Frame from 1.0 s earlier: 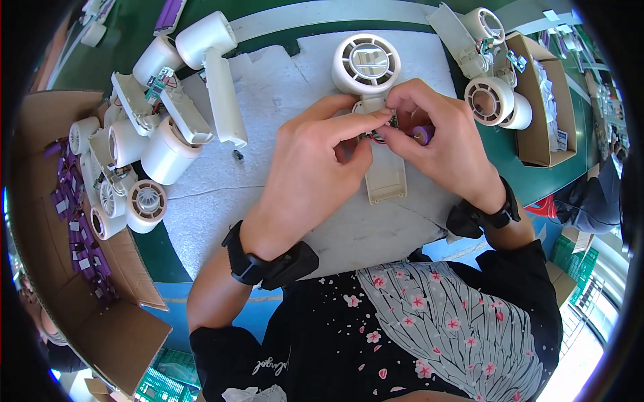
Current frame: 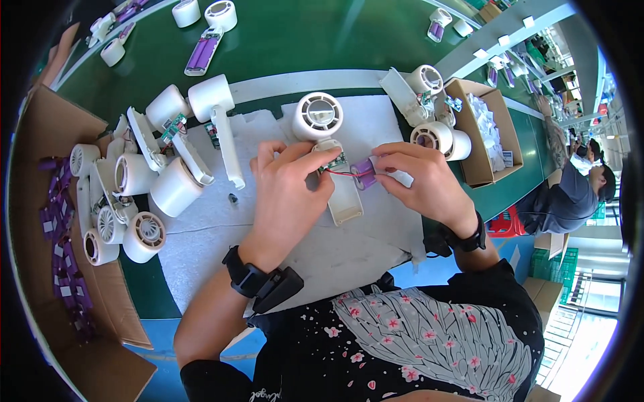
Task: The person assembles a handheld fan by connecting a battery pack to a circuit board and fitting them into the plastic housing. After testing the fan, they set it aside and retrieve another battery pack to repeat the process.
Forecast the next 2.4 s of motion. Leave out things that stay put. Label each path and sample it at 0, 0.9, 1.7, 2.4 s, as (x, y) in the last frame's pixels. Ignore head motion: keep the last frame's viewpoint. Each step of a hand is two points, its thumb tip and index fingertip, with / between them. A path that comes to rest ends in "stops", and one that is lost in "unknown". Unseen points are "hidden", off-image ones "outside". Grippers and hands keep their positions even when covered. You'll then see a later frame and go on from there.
right hand: (383, 180)/(383, 169) (389, 177)/(383, 167) (387, 174)/(387, 167) (399, 174)/(391, 146)

